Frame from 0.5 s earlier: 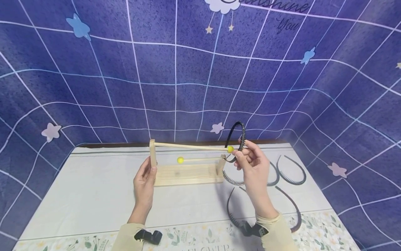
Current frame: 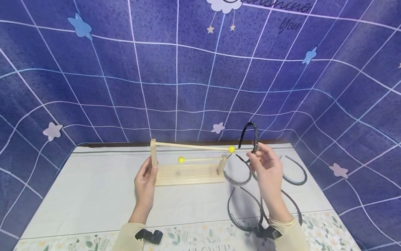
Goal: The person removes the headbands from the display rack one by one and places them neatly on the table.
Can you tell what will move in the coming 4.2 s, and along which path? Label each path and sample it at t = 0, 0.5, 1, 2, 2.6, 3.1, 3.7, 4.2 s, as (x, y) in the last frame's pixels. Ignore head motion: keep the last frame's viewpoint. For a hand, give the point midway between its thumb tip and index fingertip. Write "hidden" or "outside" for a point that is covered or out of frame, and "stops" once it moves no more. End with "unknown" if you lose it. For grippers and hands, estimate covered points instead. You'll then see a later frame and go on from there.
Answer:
black toothed headband: (253, 139) (260, 145) (272, 155) (296, 169) (307, 180) (314, 189) (317, 201) (319, 207)
right hand: (247, 150) (254, 158) (267, 168) (298, 180) (309, 196) (314, 202) (321, 210) (327, 218)

